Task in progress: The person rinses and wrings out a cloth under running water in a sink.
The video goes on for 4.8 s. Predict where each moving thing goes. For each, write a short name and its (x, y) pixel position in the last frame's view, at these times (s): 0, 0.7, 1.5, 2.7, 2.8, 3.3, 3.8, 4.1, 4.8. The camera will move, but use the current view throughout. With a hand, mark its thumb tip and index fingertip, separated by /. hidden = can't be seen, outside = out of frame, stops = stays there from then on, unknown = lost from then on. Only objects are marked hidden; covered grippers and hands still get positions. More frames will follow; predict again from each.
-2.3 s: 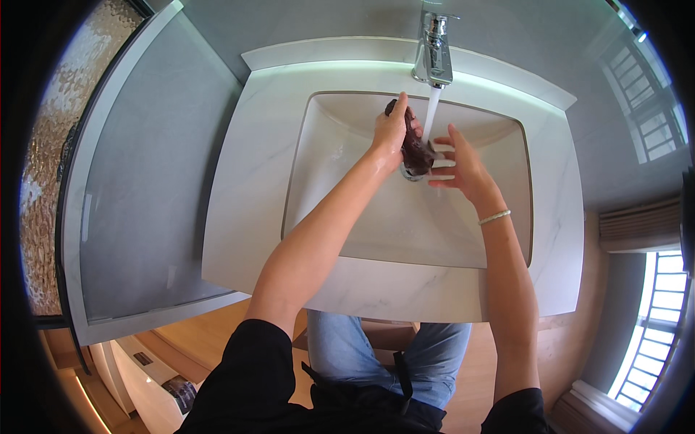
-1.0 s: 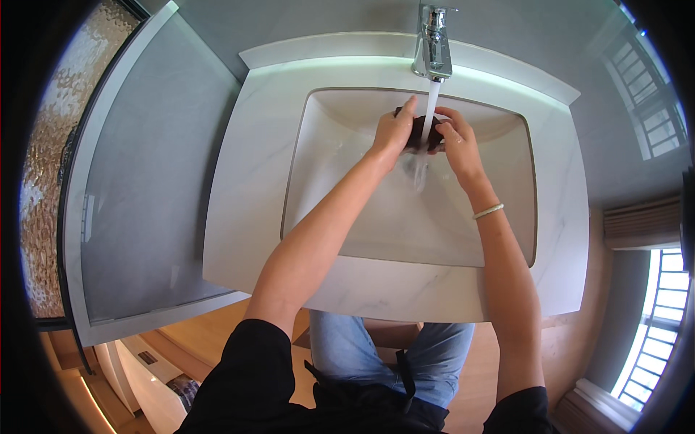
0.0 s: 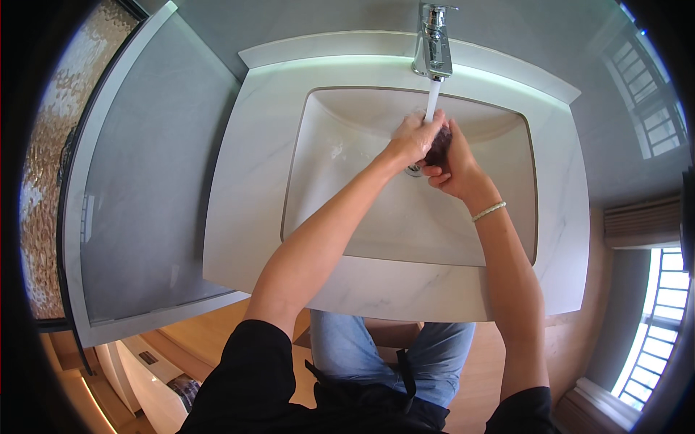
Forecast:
dark brown cloth: (439, 146) (426, 148) (431, 144) (428, 132) (426, 131) (426, 138) (443, 130) (454, 132) (429, 154)
left hand: (440, 109)/(438, 128) (428, 117)/(433, 122) (425, 115)/(427, 117) (411, 92)/(414, 98) (415, 91)/(416, 96) (422, 100)/(422, 98) (440, 103)/(437, 121) (450, 140)/(434, 146) (433, 118)/(434, 116)
right hand: (449, 118)/(426, 144) (433, 119)/(438, 144) (436, 120)/(446, 124) (447, 124)/(453, 137) (449, 115)/(453, 127) (446, 110)/(445, 114) (465, 101)/(461, 103) (489, 106)/(484, 110) (433, 135)/(433, 136)

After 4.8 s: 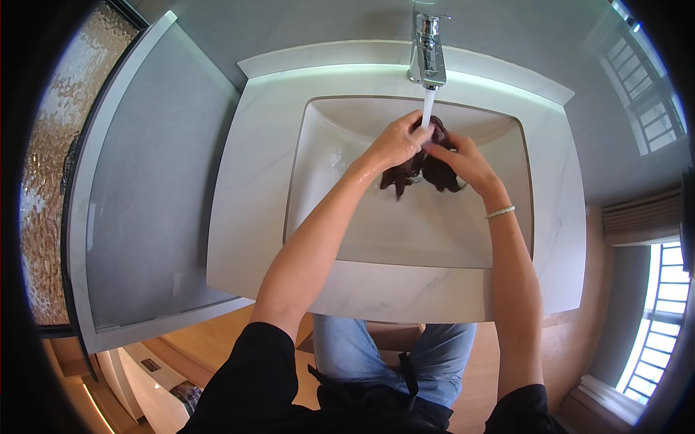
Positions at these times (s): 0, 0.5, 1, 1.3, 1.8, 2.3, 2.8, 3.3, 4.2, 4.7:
dark brown cloth: (427, 161) (437, 148) (412, 161) (418, 164) (412, 173) (421, 163) (413, 154) (422, 138) (419, 160) (423, 160)
left hand: (430, 125)/(431, 122) (429, 126)/(423, 143) (412, 113)/(427, 129) (425, 128)/(430, 141) (405, 120)/(412, 139) (422, 120)/(428, 140) (408, 131)/(399, 135) (412, 119)/(407, 123) (416, 126)/(413, 121) (400, 135)/(402, 127)
right hand: (431, 141)/(431, 142) (472, 106)/(453, 123) (424, 131)/(423, 145) (431, 124)/(430, 139) (412, 146)/(410, 160) (428, 127)/(423, 137) (434, 138)/(445, 151) (444, 123)/(448, 136) (429, 134)/(433, 136) (445, 127)/(437, 127)

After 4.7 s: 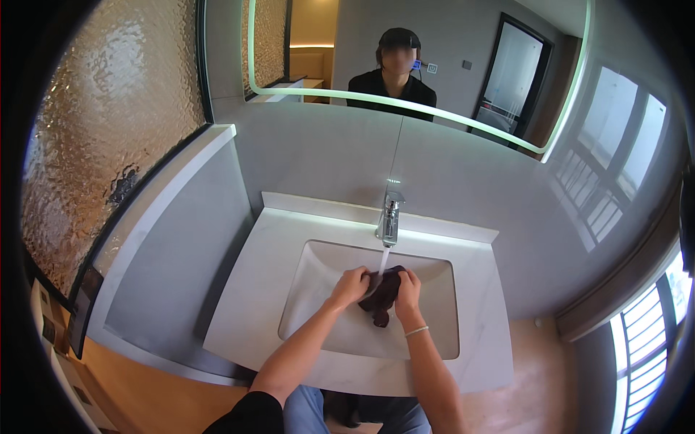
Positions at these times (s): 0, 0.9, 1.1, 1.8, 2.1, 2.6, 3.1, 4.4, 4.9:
left hand: (368, 274)/(370, 269) (370, 275)/(376, 282) (373, 270)/(379, 278) (385, 276)/(388, 282) (381, 277)/(383, 280) (366, 267)/(380, 275) (376, 263)/(388, 275) (394, 278)/(389, 292) (369, 257)/(364, 260)
right hand: (401, 269)/(395, 269) (400, 273)/(393, 279) (398, 273)/(387, 275) (391, 279)/(392, 277) (391, 278)/(387, 279) (377, 276)/(377, 278) (386, 274)/(381, 282) (419, 263)/(413, 273) (425, 264)/(416, 269)

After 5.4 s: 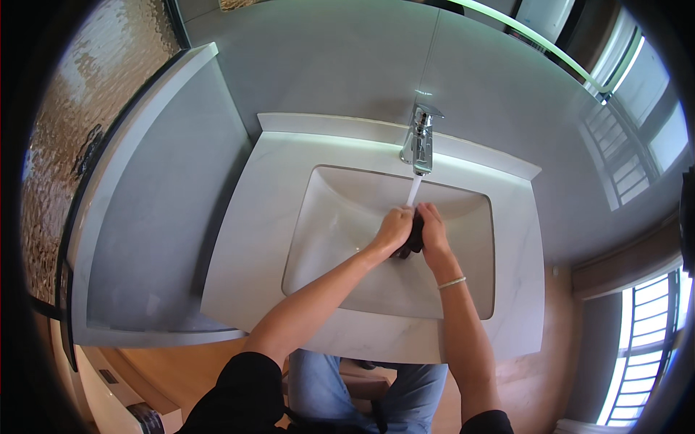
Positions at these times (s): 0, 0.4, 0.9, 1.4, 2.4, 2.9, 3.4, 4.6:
dark brown cloth: (414, 234) (393, 244) (384, 229) (407, 218) (408, 221) (400, 223) stops
left hand: (402, 198)/(405, 212) (396, 194)/(405, 210) (372, 180)/(380, 194) (391, 183)/(388, 176) (388, 199)/(398, 209) (397, 200)/(403, 206) (414, 214)/(406, 211) (406, 187)/(409, 196)
right hand: (417, 201)/(409, 206) (405, 208)/(403, 211) (391, 215)/(392, 224) (436, 193)/(438, 203) (424, 197)/(411, 211) (415, 202)/(415, 208) (420, 201)/(408, 209) (413, 200)/(391, 220)

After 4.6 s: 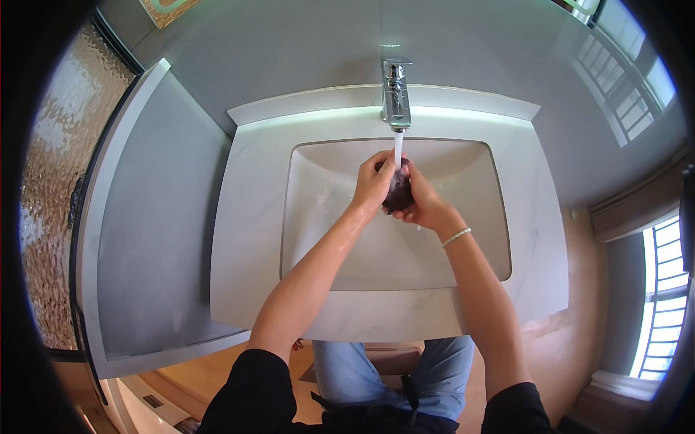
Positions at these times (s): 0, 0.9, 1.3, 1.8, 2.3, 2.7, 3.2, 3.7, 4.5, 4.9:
dark brown cloth: (397, 189) (404, 176) (393, 186) (401, 193) (391, 185) (406, 182) (418, 187) (393, 191) (419, 178) (401, 189)
left hand: (395, 149)/(401, 158) (391, 164)/(399, 169) (390, 164)/(398, 166) (404, 160)/(411, 172) (385, 153)/(405, 168) (403, 156)/(405, 166) (415, 161)/(415, 180) (392, 153)/(384, 155) (412, 165)/(404, 177) (396, 149)/(390, 152)
right hand: (406, 162)/(387, 187) (405, 166)/(414, 158) (402, 167)/(401, 166) (409, 172)/(410, 166) (397, 179)/(396, 168) (415, 160)/(416, 161) (430, 147)/(430, 166) (395, 166)/(399, 166) (441, 147)/(431, 154) (403, 171)/(408, 173)

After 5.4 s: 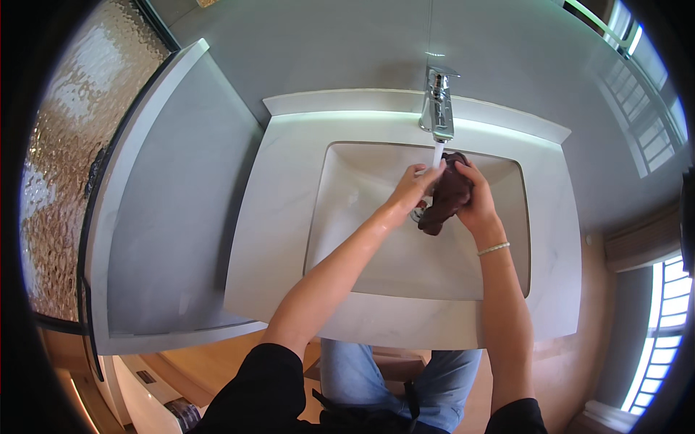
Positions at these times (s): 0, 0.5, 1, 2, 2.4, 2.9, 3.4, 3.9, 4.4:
dark brown cloth: (448, 193) (433, 190) (420, 187) (438, 195) (444, 194) (427, 191) (414, 202) (412, 189) (440, 193)
left hand: (438, 162)/(427, 169) (417, 149)/(409, 151) (423, 158)/(410, 135) (425, 161)/(413, 158) (428, 193)/(410, 185) (422, 182)/(404, 178) (417, 164)/(422, 175) (406, 151)/(421, 163) (432, 169)/(442, 177)
right hand: (459, 161)/(453, 156) (458, 175)/(450, 175) (446, 182)/(450, 171) (461, 168)/(457, 167) (454, 167)/(456, 170) (450, 173)/(458, 182) (429, 184)/(423, 189) (432, 183)/(433, 172) (445, 166)/(442, 172)

